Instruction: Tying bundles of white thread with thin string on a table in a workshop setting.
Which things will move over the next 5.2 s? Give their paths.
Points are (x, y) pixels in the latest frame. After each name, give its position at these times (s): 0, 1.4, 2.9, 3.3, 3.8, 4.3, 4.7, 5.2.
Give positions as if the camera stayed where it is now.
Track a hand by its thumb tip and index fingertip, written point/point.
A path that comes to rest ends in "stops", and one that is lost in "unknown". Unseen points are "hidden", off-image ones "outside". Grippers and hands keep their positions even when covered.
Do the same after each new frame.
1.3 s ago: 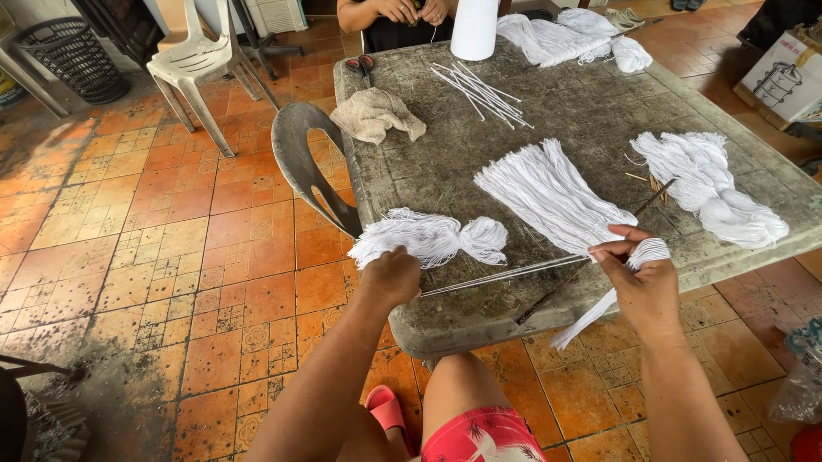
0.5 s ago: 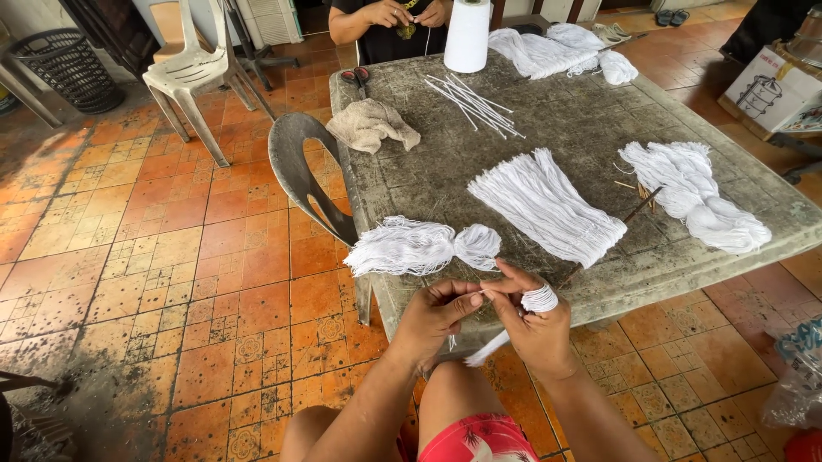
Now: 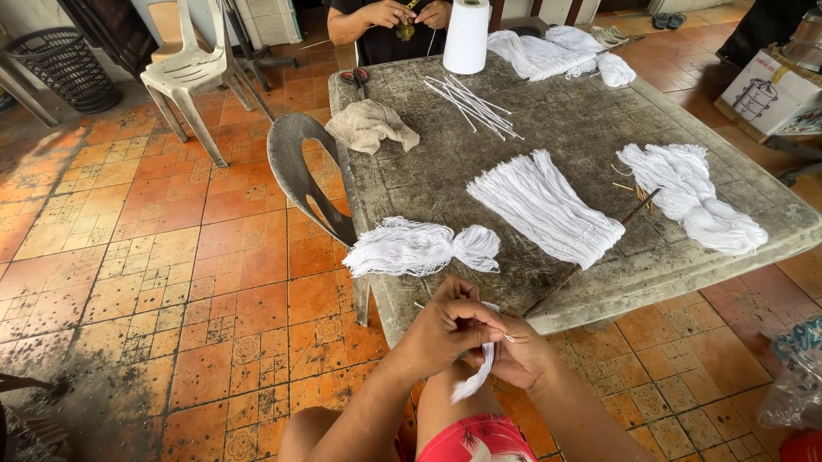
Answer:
long narrow bundle of white threads: (487, 352) (513, 316) (598, 263) (594, 265) (574, 272) (587, 272) (588, 272) (603, 283)
thin white string: (506, 336) (498, 300) hidden hidden hidden hidden hidden hidden
thin white string: hidden hidden (511, 234) (504, 255) (497, 280) (492, 292) (493, 291) (502, 282)
left hand: (499, 334)/(502, 326) (486, 303)/(489, 304) (445, 255)/(439, 240) (484, 255)/(480, 243) (443, 294)/(434, 299) (413, 293)/(410, 291) (414, 304)/(412, 306) (408, 301)/(407, 296)
right hand: (484, 318)/(466, 318) (525, 296)/(522, 297) (638, 198)/(642, 205) (559, 273)/(552, 277) (550, 281)/(547, 281) (564, 273)/(560, 279) (564, 273)/(559, 277) (597, 261)/(591, 248)

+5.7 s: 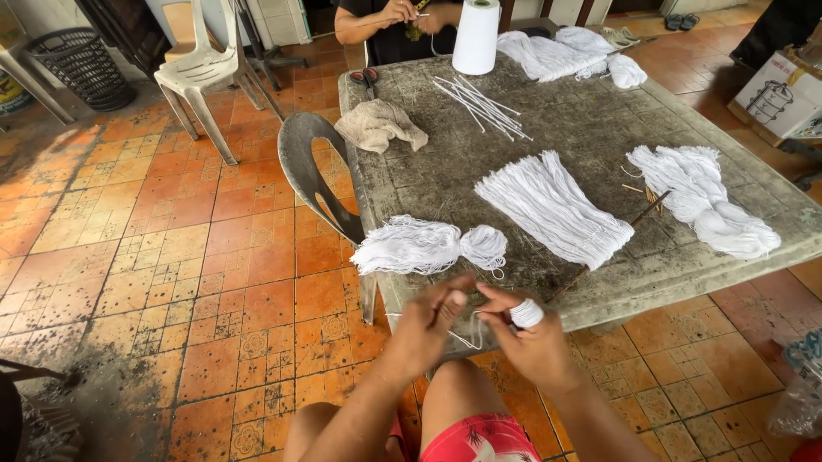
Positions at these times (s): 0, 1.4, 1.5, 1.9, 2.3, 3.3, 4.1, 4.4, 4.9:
long narrow bundle of white threads: (525, 314) (506, 312) (505, 314) (514, 312) (480, 346) (523, 259) (539, 282) (551, 322) (586, 300)
thin white string: (473, 336) (470, 318) (466, 316) (469, 315) (475, 322) hidden hidden hidden hidden
thin white string: hidden hidden hidden hidden hidden hidden (503, 323) (509, 280) (504, 287)
left hand: (464, 298)/(474, 278) (468, 325)/(467, 323) (464, 319)/(465, 323) (460, 319)/(461, 323) (468, 311)/(471, 314) (445, 264)/(450, 247) (520, 287)/(532, 275) (470, 296)/(466, 308) (413, 282)/(411, 282)
right hand: (485, 319)/(485, 287) (479, 312)/(474, 318) (471, 318)/(471, 315) (484, 312)/(482, 321) (453, 387)/(458, 384) (504, 273)/(502, 273) (514, 294)/(508, 296) (562, 262)/(561, 267) (583, 263)/(585, 261)

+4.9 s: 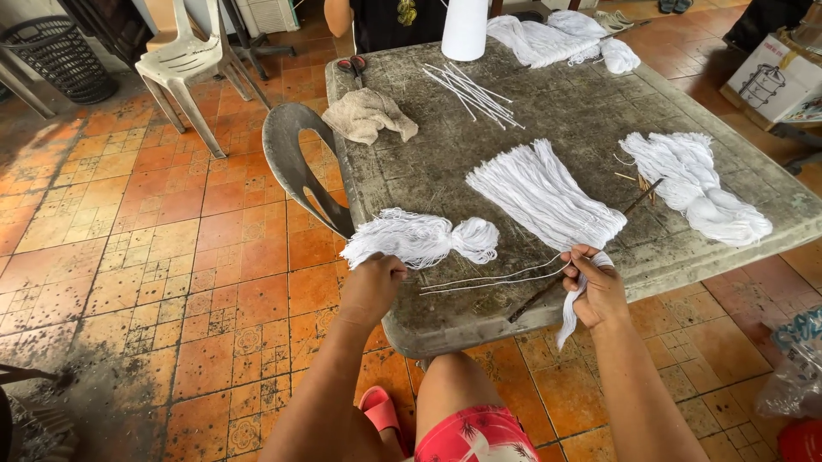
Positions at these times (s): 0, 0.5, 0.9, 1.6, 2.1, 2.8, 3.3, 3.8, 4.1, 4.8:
long narrow bundle of white threads: (577, 289) (574, 290) (587, 293) (560, 263) (518, 288) (503, 291) (510, 301) (496, 308) (513, 315) (557, 278)
thin white string: (495, 278) (497, 278) (501, 277) (492, 314) (462, 317) (459, 285) (466, 293) (480, 292) hidden hidden
left hand: (403, 276)/(401, 275) (418, 289)/(413, 290) (414, 288)/(412, 292) (425, 264)/(428, 265) (469, 295)/(466, 294) (455, 287)/(452, 286) (464, 299)/(462, 298) (474, 297)/(475, 293) (486, 302)/(487, 302) (437, 255)/(442, 245)
right hand: (573, 252)/(575, 250) (572, 253)/(573, 249) (590, 253)/(588, 240) (524, 276)/(538, 250) (478, 289)/(486, 265) (469, 297)/(462, 296) (476, 293)/(471, 288) (508, 283)/(501, 289) (501, 333)/(497, 321) (482, 259)/(481, 252)

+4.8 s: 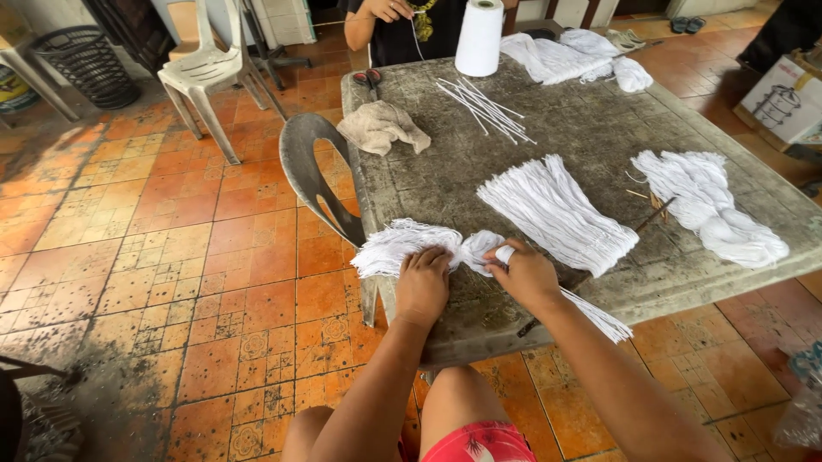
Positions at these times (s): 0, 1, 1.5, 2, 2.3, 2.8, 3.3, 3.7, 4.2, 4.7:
long narrow bundle of white threads: (565, 294) (544, 280) (516, 291) (686, 289) (773, 283) (541, 288) (587, 324) (591, 324) (606, 313) (609, 294)
thin white string: hidden (510, 274) (475, 282) (535, 268) (697, 334) (496, 316) (500, 298) (493, 309) (507, 304) (513, 312)
left hand: (446, 267)/(450, 257) (470, 275)/(472, 274) (472, 294)/(473, 303) (292, 261)/(309, 261) (351, 215)/(361, 216) (514, 234)/(517, 240) (430, 307)/(425, 317) (427, 307)/(425, 307) (420, 302)/(418, 301) (459, 312)/(455, 309)
right hand: (490, 272)/(489, 265) (513, 291)/(505, 266) (476, 307)/(475, 272) (733, 266)/(744, 233) (717, 276)/(727, 261) (510, 304)/(508, 296) (572, 294)/(574, 287) (574, 300)/(575, 293) (596, 283)/(596, 275) (579, 287)/(577, 280)

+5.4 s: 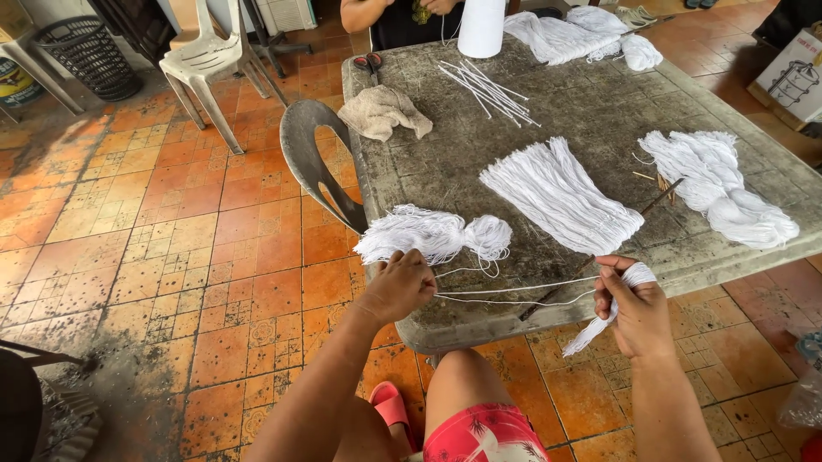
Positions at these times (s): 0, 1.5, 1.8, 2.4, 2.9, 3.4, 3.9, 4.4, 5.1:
long narrow bundle of white threads: (624, 287) (543, 307) (524, 302) (516, 298) (517, 302) (489, 337) (671, 266) (487, 302) (615, 286)
thin white string: (514, 290) (483, 310) (488, 301) (474, 296) (476, 296) (484, 306) hidden hidden hidden
thin white string: (460, 269) (460, 269) (460, 269) (460, 269) (460, 269) (460, 269) (456, 273) (482, 275) (495, 295)
left hand: (429, 288)/(428, 296) (488, 306)/(491, 297) (486, 305)/(486, 307) (464, 303)/(465, 297) (474, 303)/(472, 308) (476, 297)/(479, 301) (424, 283)/(423, 279) (454, 287)/(455, 281) (404, 272)/(400, 271)
right hand: (604, 275)/(600, 263) (497, 307)/(501, 271) (495, 302)/(497, 289) (482, 301)/(478, 302) (484, 300)/(484, 300) (490, 323)/(488, 310) (639, 247)/(694, 201) (462, 308)/(459, 305) (587, 283)/(585, 285)

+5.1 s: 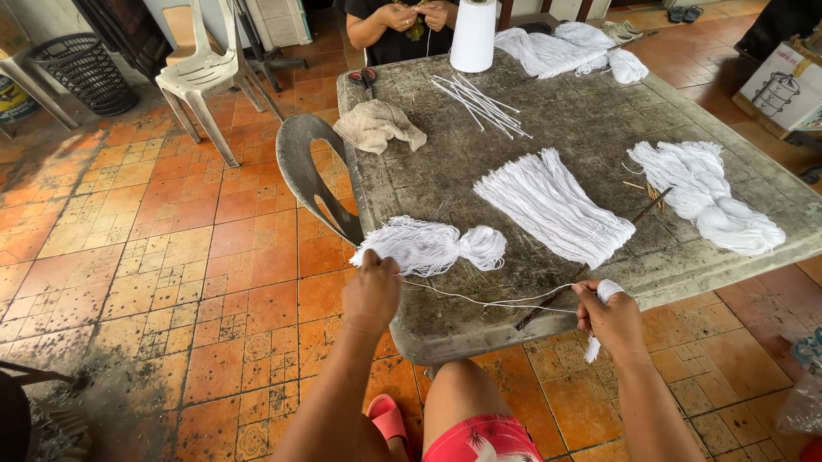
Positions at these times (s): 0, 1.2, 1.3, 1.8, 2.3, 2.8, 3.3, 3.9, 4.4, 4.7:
long narrow bundle of white threads: (606, 293) (609, 278) (606, 278) (623, 278) (617, 281) (603, 283) (643, 284) (516, 332) (567, 310) (514, 322)
thin white string: (488, 303) (500, 293) (505, 294) (521, 292) (511, 282) (502, 296) (508, 284) (445, 327) (448, 315) (424, 339)
left hand: (399, 282)/(395, 280) (463, 284)/(460, 283) (484, 288)/(481, 287) (495, 297)/(491, 292) (426, 287)/(425, 285) (419, 292)/(416, 300) (413, 303)/(405, 293) (479, 329)/(477, 293) (374, 330)/(380, 318) (389, 317)/(399, 297)
right hand: (579, 290)/(577, 292) (582, 274)/(580, 264) (580, 276)/(577, 266) (601, 273)/(597, 261) (594, 277)/(591, 264) (577, 280)/(574, 267) (602, 279)/(617, 254) (475, 325)/(478, 301) (518, 305)/(528, 279) (472, 328)/(470, 311)

